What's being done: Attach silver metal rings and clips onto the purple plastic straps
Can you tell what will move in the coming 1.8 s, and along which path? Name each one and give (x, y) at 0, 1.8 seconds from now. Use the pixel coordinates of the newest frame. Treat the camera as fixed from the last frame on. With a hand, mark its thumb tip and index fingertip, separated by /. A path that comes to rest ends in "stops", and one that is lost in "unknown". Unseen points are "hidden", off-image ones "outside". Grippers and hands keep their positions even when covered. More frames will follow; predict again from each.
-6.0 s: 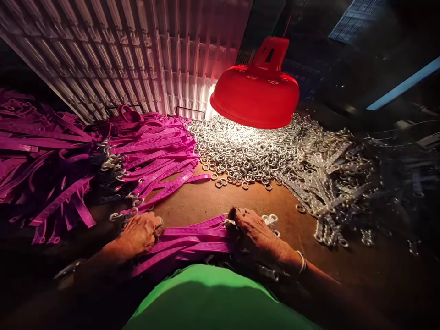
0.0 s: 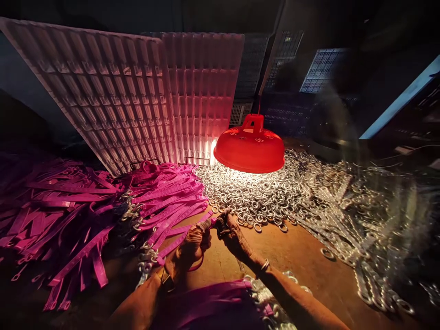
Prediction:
purple plastic strap: (199, 247) (196, 303)
right hand: (219, 220)/(220, 226) outside/(231, 323)

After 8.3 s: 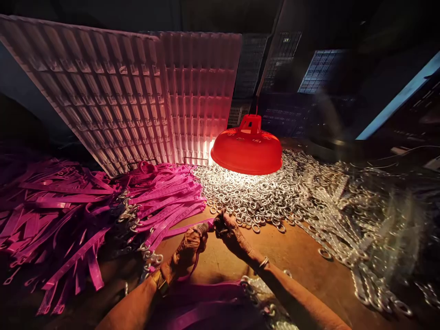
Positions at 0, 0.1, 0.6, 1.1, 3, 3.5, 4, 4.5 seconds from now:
purple plastic strap: (195, 257) (195, 257) (193, 268) (187, 294) (189, 289) stops
silver metal chain clip: hidden hidden hidden hidden hidden hidden (232, 234) (220, 245)
left hand: (209, 228)/(207, 236) (209, 228)/(205, 237) (218, 232)/(214, 242) (229, 284)/(210, 305) unknown
right hand: (216, 222)/(219, 227) (217, 227)/(219, 229) (217, 223)/(219, 230) (234, 311)/(227, 305) unknown

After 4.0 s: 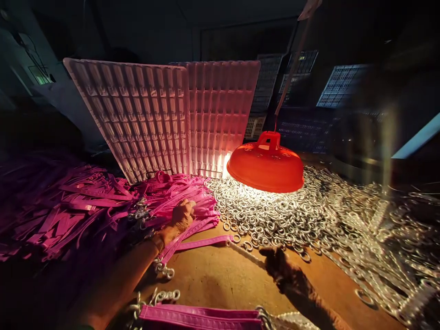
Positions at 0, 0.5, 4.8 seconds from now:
silver metal chain clip: (249, 256) (235, 267) hidden
left hand: (190, 213)/(195, 208) (199, 239)/(203, 231) unknown
right hand: (273, 263)/(263, 252) (254, 265)/(244, 256) unknown

